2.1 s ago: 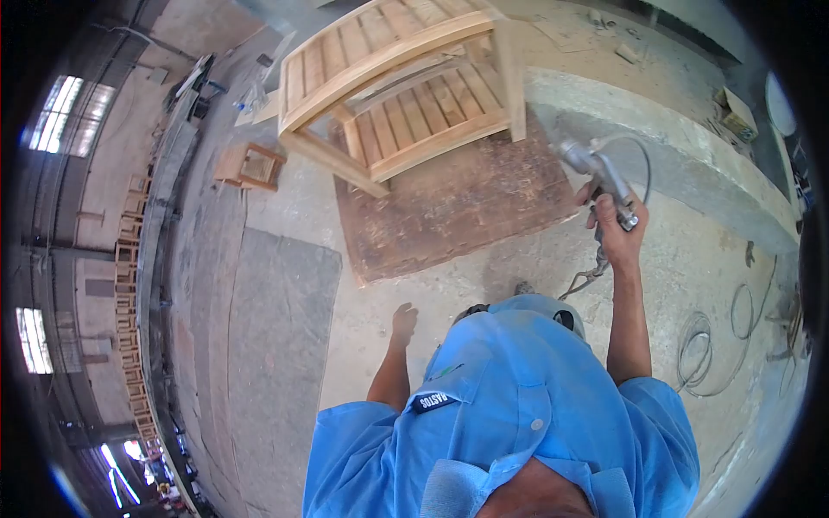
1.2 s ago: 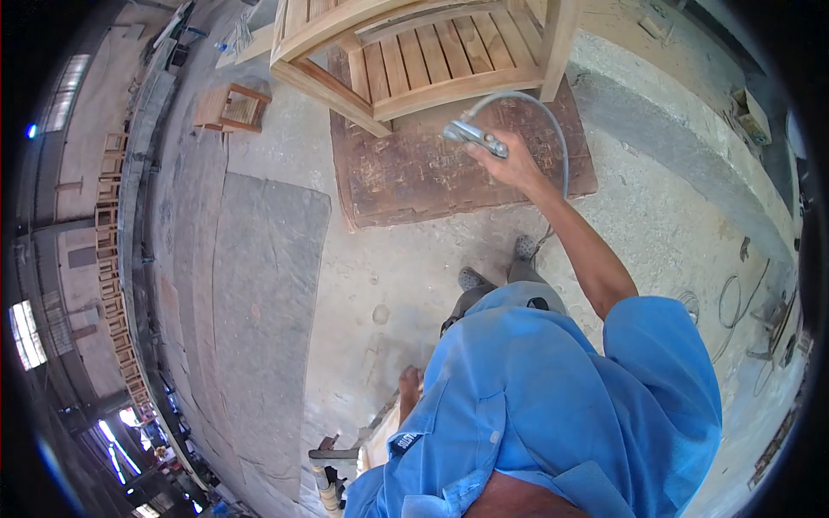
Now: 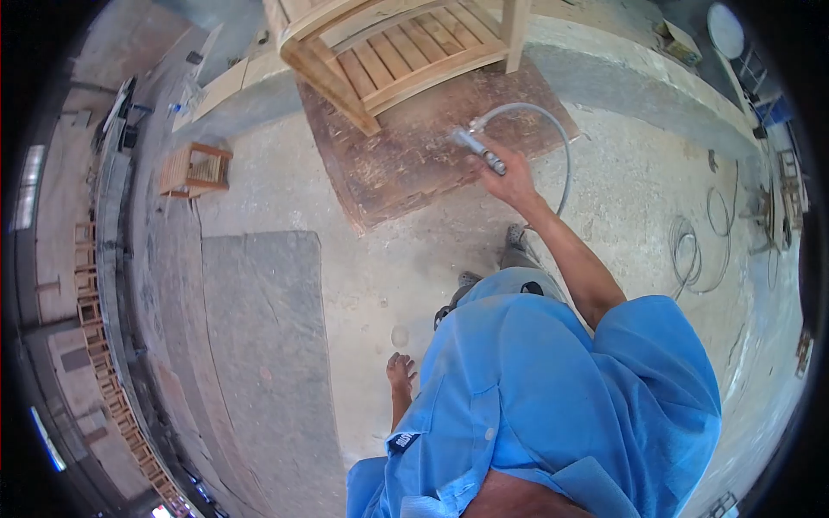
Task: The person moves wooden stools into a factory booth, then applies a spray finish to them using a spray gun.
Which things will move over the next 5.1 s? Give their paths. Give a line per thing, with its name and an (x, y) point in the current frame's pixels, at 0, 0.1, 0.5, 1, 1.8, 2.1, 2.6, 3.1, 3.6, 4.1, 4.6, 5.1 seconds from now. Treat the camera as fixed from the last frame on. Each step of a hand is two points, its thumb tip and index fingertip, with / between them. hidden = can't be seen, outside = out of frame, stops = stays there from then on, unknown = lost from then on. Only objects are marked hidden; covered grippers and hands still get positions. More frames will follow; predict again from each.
slatted wooden stool: (395, 39) (395, 39) (395, 39) (395, 39) (399, 9) (414, 20) (435, 10) outside outside outside (491, 16) (491, 16)
metal spray gun with hose: (478, 149) (513, 140) (555, 132) (505, 121) (613, 55) (568, 149) (656, 155) (665, 130) (664, 112) (711, 118) (700, 109) (656, 145)
brown square turntable: (427, 136) (427, 136) (427, 136) (427, 136) (427, 136) (427, 136) (454, 115) (457, 77) (468, 71) (463, 67) (474, 73) (474, 73)
left hand: (402, 356)/(397, 351) (399, 351)/(394, 347) (393, 323)/(387, 320) (395, 310)/(386, 310) (325, 47)/(284, 55) (322, 60)/(287, 58) (377, 65)/(369, 52) (510, 74)/(486, 54) (503, 81)/(485, 62) (476, 104)/(463, 97) (474, 245)/(467, 242) (490, 271)/(475, 268)
right hand: (473, 161)/(478, 139) (505, 150)/(511, 128) (544, 138)/(549, 121) (503, 128)/(502, 112) (595, 64)/(612, 43) (556, 153)/(571, 143) (647, 155)/(653, 143) (670, 144)/(658, 122) (669, 128)/(656, 99) (719, 126)/(703, 109) (706, 117)/(693, 100) (657, 145)/(649, 150)

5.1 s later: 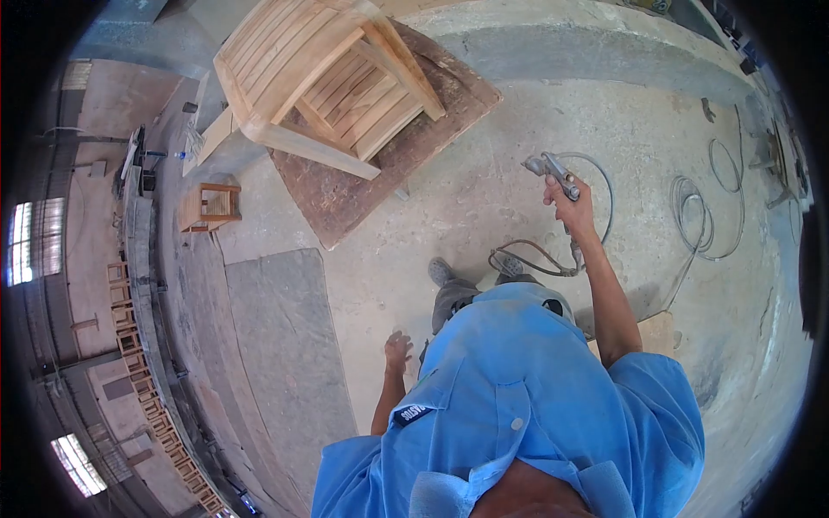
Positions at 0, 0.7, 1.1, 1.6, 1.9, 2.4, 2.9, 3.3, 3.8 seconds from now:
slatted wooden stool: (330, 80) (330, 80) (330, 80) (330, 80) (330, 80) (314, 75) (283, 51) (268, 53) (262, 51)
metal spray gun with hose: (553, 174) (416, 216) (457, 225) (410, 212) (497, 212) (541, 200) (467, 155) (400, 120) (415, 104)
left hand: (406, 337)/(400, 331) (405, 345)/(401, 340) (420, 360)/(417, 357) (418, 344)/(414, 339) (363, 295)/(356, 282) (276, 132)/(263, 133) (194, 66)/(201, 71) (182, 61)/(194, 72) (175, 61)/(186, 73)
right hand: (550, 176)/(547, 182) (415, 243)/(405, 198) (454, 239)/(449, 213) (410, 253)/(401, 186) (488, 231)/(487, 199) (525, 204)/(543, 182) (453, 169)/(468, 143) (391, 139)/(401, 110) (407, 119)/(416, 94)

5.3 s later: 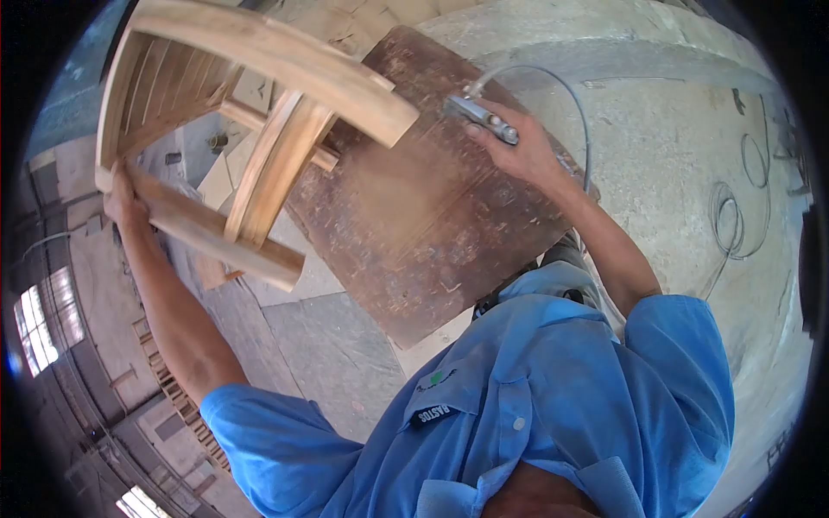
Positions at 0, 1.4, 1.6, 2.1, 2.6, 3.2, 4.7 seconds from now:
slatted wooden stool: (240, 136) (288, 183) (295, 192) (320, 216) (346, 180) (352, 167) (367, 377)
metal spray gun with hose: (482, 117) hidden (341, 94) outside hidden hidden hidden
left hand: (122, 158)/(123, 175) (172, 241)/(170, 255) (176, 249)/(176, 266) (224, 285)/(210, 300) (352, 314)/(322, 327) (341, 309)/(321, 322) (360, 452)/(352, 421)
right hand: (468, 134)/(471, 109) (326, 70)/(317, 62) (361, 105)/(355, 82) (370, 85)/(358, 71) unknown

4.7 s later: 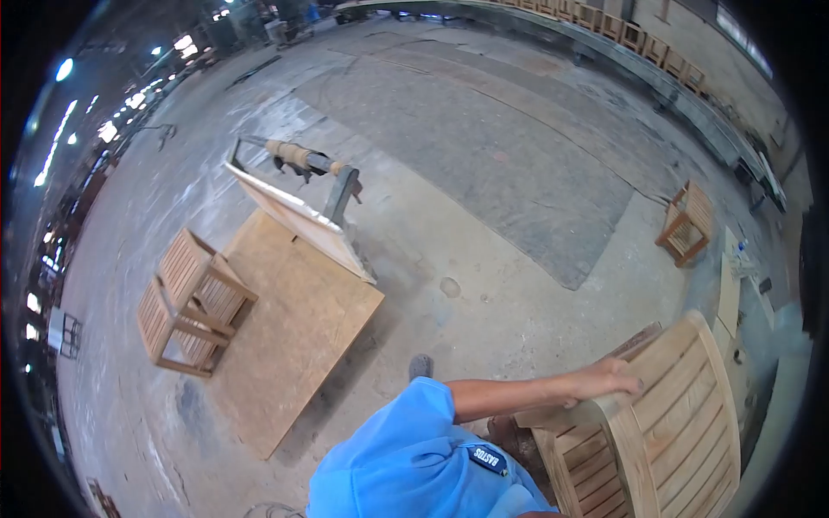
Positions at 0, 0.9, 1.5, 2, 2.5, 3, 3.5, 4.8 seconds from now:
slatted wooden stool: (641, 434) (503, 174) (469, 73) (443, 52) (421, 37) (412, 31) (400, 24) (388, 13)
left hand: (642, 388)/(645, 387) (451, 101)/(466, 116) (427, 46)/(437, 54) (425, 42)/(423, 44) (404, 23)/(403, 28) (399, 15)/(396, 16) (386, 10)/(384, 13) (379, 4)/(378, 5)
right hand: (717, 456)/(707, 442) (656, 215)/(650, 225) (550, 62)/(553, 74) (480, 32)/(480, 39) (445, 25)/(444, 30) (450, 27)/(449, 30) (433, 18)/(432, 20) (410, 11)/(409, 13)

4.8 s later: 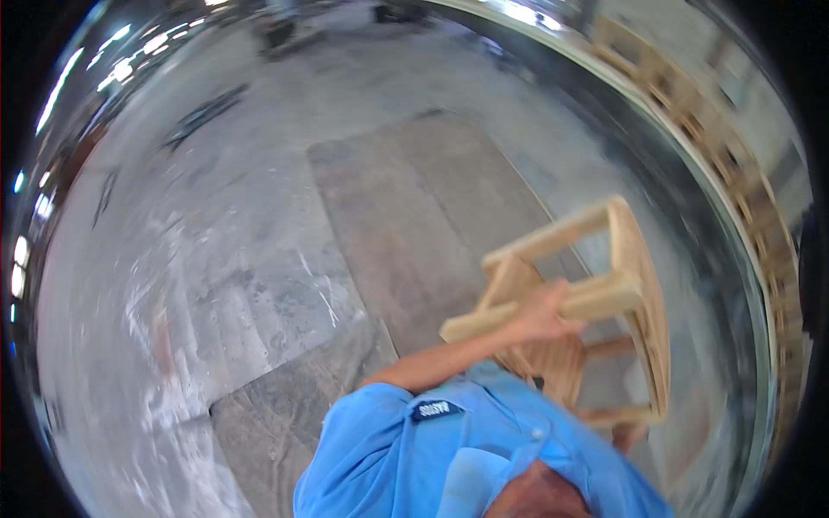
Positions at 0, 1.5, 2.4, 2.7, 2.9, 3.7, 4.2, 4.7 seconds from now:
slatted wooden stool: (570, 317) (479, 63) (468, 98) (474, 99) (474, 99) (474, 99) (474, 99) hidden
left hand: (581, 330)/(567, 298) (462, 31)/(459, 36) (466, 76)/(457, 84) (444, 77)/(441, 73) (421, 68)/(418, 69) (426, 67)/(429, 73) (410, 77)/(413, 85) (393, 82)/(395, 92)
right hand: (650, 413)/(642, 403) (540, 73)/(535, 84) (508, 103)/(508, 115) (478, 109)/(483, 119) (445, 104)/(443, 113) (326, 87)/(324, 88) (323, 85)/(324, 84) (277, 130)/(277, 139)

